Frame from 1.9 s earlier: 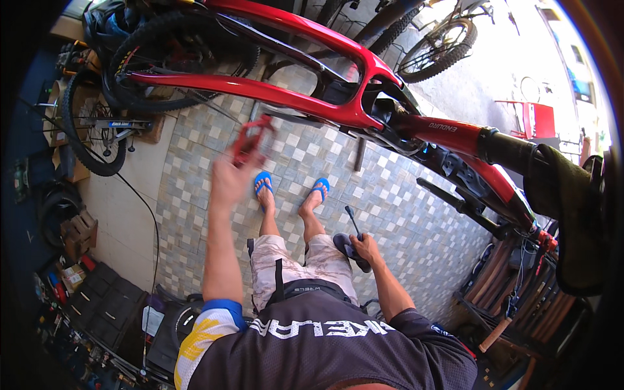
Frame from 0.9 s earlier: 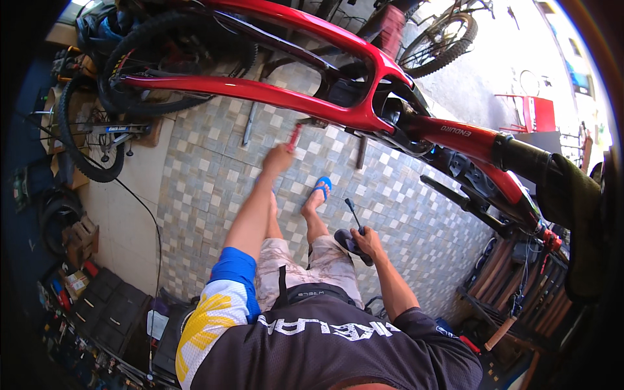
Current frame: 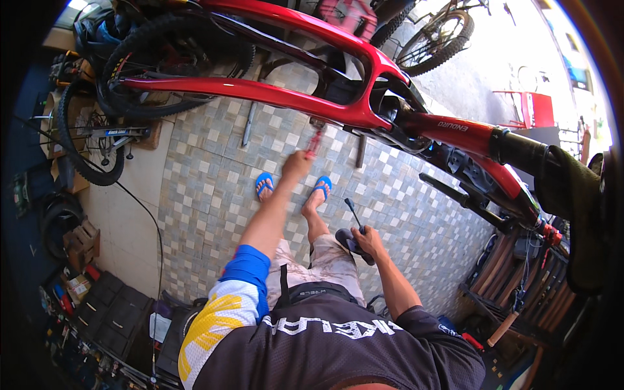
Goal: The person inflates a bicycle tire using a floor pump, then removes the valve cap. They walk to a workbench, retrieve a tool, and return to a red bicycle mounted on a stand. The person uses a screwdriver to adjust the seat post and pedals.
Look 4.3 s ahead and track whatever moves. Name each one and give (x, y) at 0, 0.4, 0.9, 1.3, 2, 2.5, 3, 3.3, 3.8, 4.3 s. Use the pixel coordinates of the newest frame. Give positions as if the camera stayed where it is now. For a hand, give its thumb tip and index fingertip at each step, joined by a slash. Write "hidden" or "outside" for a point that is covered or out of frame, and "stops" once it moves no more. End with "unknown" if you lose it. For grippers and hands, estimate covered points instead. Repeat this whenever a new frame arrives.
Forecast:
red bicycle pedal: (314, 143) (256, 141) (363, 173) (240, 130) (353, 167) (316, 169) (252, 128) (281, 154) (335, 174) (336, 177)
blue T-handle hex wrench: (354, 214) (349, 215) (353, 220) (348, 215) (350, 216) (351, 219) (352, 217) (366, 206) (437, 169) (427, 136)
dark gray cloth: (349, 242) (346, 243) (348, 246) (345, 243) (348, 246) (348, 247) (347, 245) (348, 236) (379, 186) (377, 175)
left hand: (314, 155)/(310, 156) (256, 150)/(257, 151) (357, 182)/(351, 179) (237, 136)/(236, 139) (347, 170)/(341, 173) (306, 179)/(306, 172) (250, 135)/(246, 136) (272, 161)/(273, 161) (327, 178)/(326, 154) (346, 158)/(348, 141)
right hand: (352, 227)/(361, 234) (348, 227)/(355, 236) (351, 230)/(358, 239) (348, 229)/(355, 238) (348, 230)/(356, 238) (349, 231)/(357, 240) (351, 230)/(359, 238) (359, 223)/(366, 232) (400, 181)/(407, 172) (395, 157)/(410, 140)

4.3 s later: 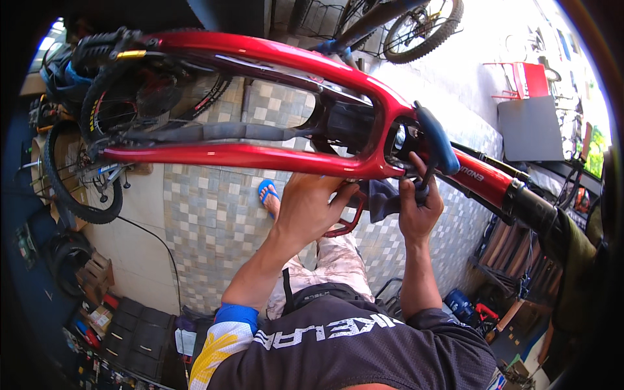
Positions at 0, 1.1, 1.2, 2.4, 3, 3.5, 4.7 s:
red bicycle pedal: (344, 212) (320, 211) (321, 211) (322, 203) (327, 156) (314, 153) (324, 154)
blue T-handle hex wrench: (433, 151) (441, 174) (442, 175) (443, 197) (353, 216) (317, 174) (313, 153)
dark gray cloth: (384, 199) (387, 212) (388, 213) (386, 210) (373, 232) (356, 195) (333, 146)
left hand: (352, 189)/(352, 172) (320, 189)/(322, 176) (320, 187)/(323, 174) (325, 212)/(314, 192) (325, 168)/(318, 159) (312, 169)/(307, 159) (320, 155)/(309, 149)
right hand: (402, 178)/(415, 156) (399, 191)/(408, 180) (399, 190)/(409, 179) (414, 213)/(410, 203) (378, 241)/(377, 230) (343, 185)/(348, 182) (328, 163)/(329, 154)

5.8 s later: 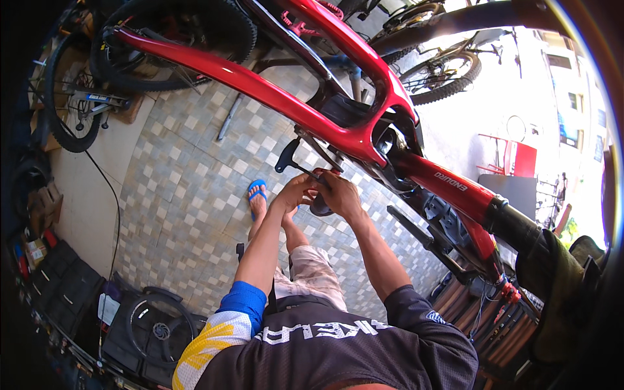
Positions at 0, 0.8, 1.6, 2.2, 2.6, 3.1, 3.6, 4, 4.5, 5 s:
red bicycle pedal: (318, 185) (295, 158) (313, 170) (312, 177) (324, 187) (317, 175) (310, 174) (312, 166) (304, 164) (305, 167)
blue T-handle hex wrench: (293, 163) (293, 164) (290, 160) (293, 161) (296, 163) (294, 158) (288, 153) (287, 151) (294, 145) (280, 137)
dark gray cloth: (321, 204) (314, 199) (309, 191) (312, 193) (329, 203) (308, 184) (311, 185) (310, 182) (309, 176) (320, 189)
left hand: (316, 176)/(321, 172) (286, 161)/(285, 158) (305, 177)/(304, 177) (286, 144)/(292, 139) (294, 139)/(296, 141) (296, 138)/(293, 136) (280, 147)/(286, 145) (310, 173)/(308, 169) (292, 160)/(284, 154) (292, 190)/(284, 182)
right hand: (317, 185)/(322, 177) (312, 185)/(319, 182) (308, 181)/(312, 176) (309, 179)/(316, 172) (328, 194)/(332, 185) (318, 181)/(323, 179) (311, 177)/(318, 174) (309, 175)/(315, 170) (312, 173)/(317, 167) (316, 176)/(318, 165)

